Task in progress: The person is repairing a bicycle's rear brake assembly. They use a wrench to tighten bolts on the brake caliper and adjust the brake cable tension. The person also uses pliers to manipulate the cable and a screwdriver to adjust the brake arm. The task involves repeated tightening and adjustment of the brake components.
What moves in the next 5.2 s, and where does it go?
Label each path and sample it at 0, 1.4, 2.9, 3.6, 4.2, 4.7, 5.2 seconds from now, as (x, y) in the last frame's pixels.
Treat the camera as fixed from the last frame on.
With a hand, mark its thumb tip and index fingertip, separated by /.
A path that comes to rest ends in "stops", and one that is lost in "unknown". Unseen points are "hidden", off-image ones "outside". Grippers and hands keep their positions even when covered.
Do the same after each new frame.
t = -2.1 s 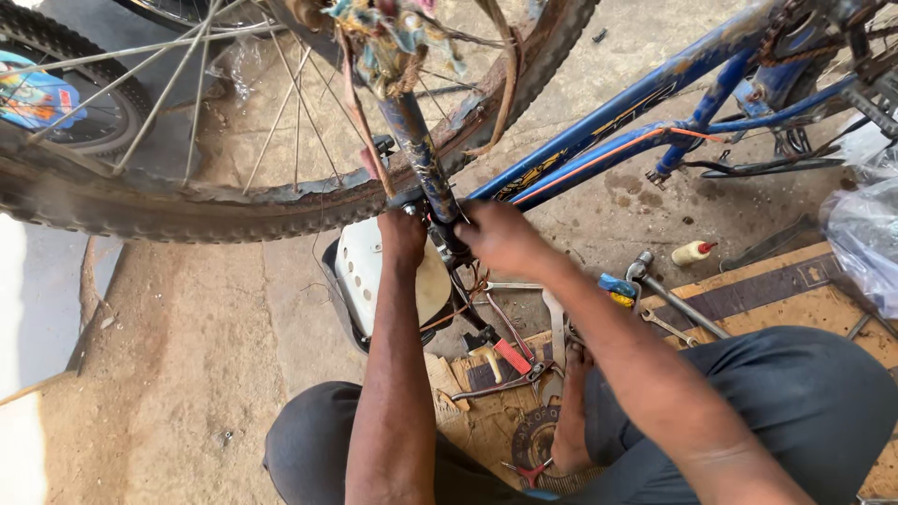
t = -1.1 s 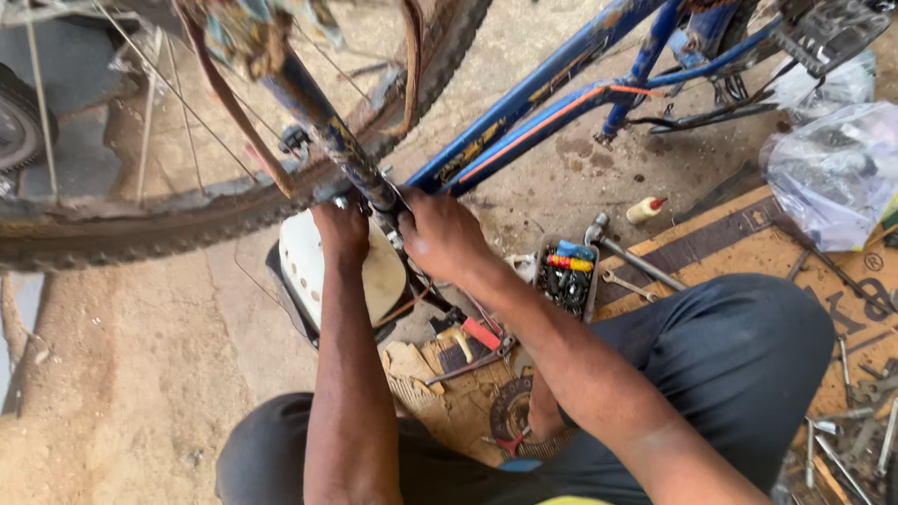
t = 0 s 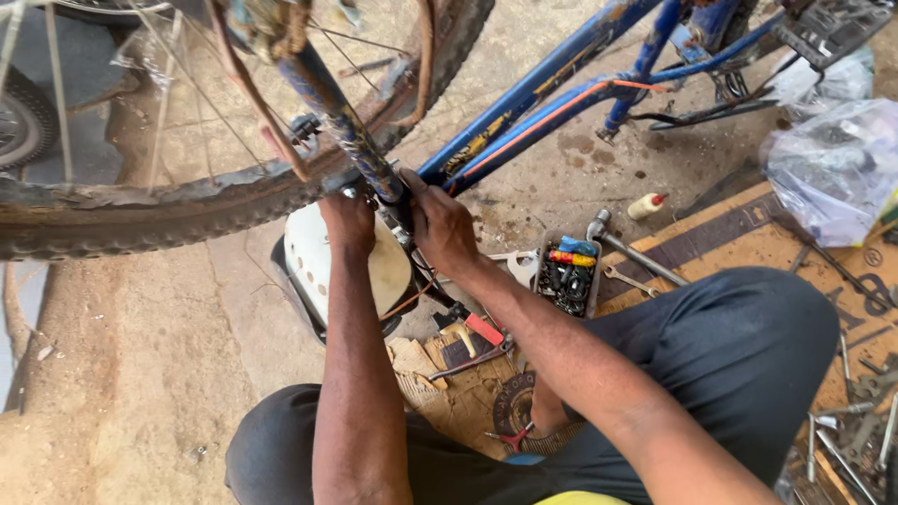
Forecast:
left hand: (365, 197)/(365, 178) (368, 201)/(362, 181) (370, 210)/(371, 202) (373, 212)/(368, 209) (370, 198)/(372, 203) (364, 197)/(364, 198) (366, 184)/(367, 182)
right hand: (417, 206)/(411, 173) (415, 199)/(420, 196) (407, 195)/(398, 171) (409, 208)/(402, 193) (412, 198)/(403, 169) (412, 213)/(397, 182) (407, 206)/(395, 180)

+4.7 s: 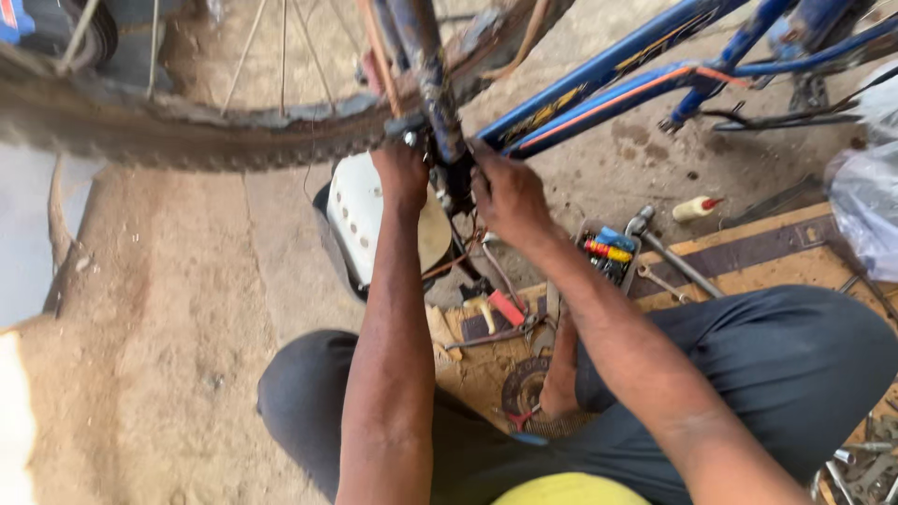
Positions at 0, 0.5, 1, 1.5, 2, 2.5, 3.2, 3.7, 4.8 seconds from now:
blue bicycle: (456, 166) (463, 160) (471, 164) (456, 156) (456, 162) (456, 172) (457, 172) (460, 169) (474, 173)
left hand: (417, 156)/(416, 157) (425, 142)/(427, 140) (431, 143)/(433, 140) (416, 145)/(415, 151) (419, 153)/(422, 166) (418, 160)/(417, 155) (417, 161)/(418, 167) (417, 156)/(417, 160) (441, 181)/(422, 170)
right hand: (477, 178)/(469, 142) (472, 170)/(464, 141) (487, 162)/(482, 129) (474, 162)/(495, 161) (472, 165)/(469, 124) (484, 171)/(488, 166) (474, 174)/(479, 172) (489, 173)/(482, 132) (488, 166)/(483, 130)

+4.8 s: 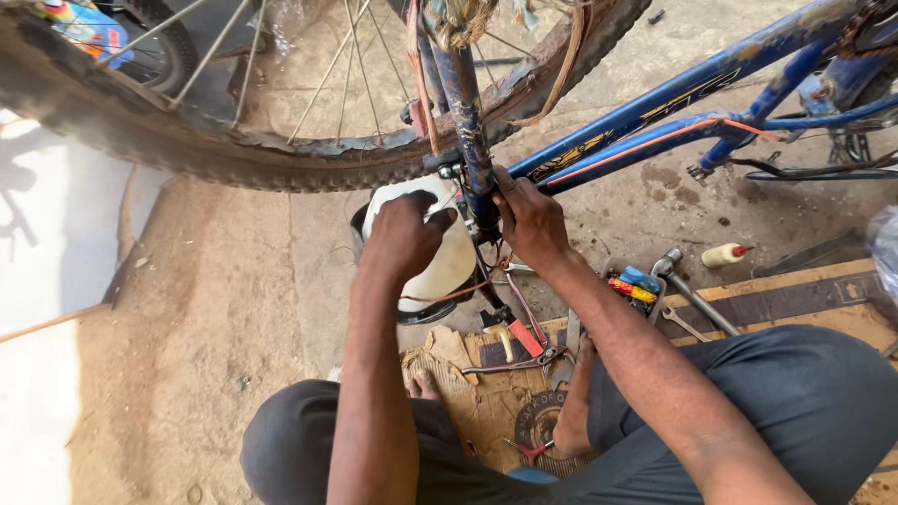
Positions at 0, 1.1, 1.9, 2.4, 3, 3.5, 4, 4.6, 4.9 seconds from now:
blue bicycle: (483, 201) (471, 194) (476, 196) (475, 205) (469, 204) (467, 202) (475, 196) (470, 192) (454, 185)
small steel wrench: hidden hidden hidden hidden hidden hidden (498, 164) (506, 236) (509, 264)
left hand: (450, 207)/(433, 196) (444, 174)/(370, 135) (463, 167)/(441, 147) (454, 166)/(457, 149) (454, 174)/(451, 143) (452, 175)/(457, 142) (444, 181)/(458, 142) (450, 179)/(463, 148) (435, 157)/(437, 139)
right hand: (497, 194)/(493, 160) (495, 205)/(485, 168) (495, 208)/(490, 168) (495, 204)/(494, 202) (501, 201)/(497, 162) (495, 195)/(492, 189) (506, 200)/(501, 170) (500, 196)/(506, 190) (534, 262)/(535, 257)

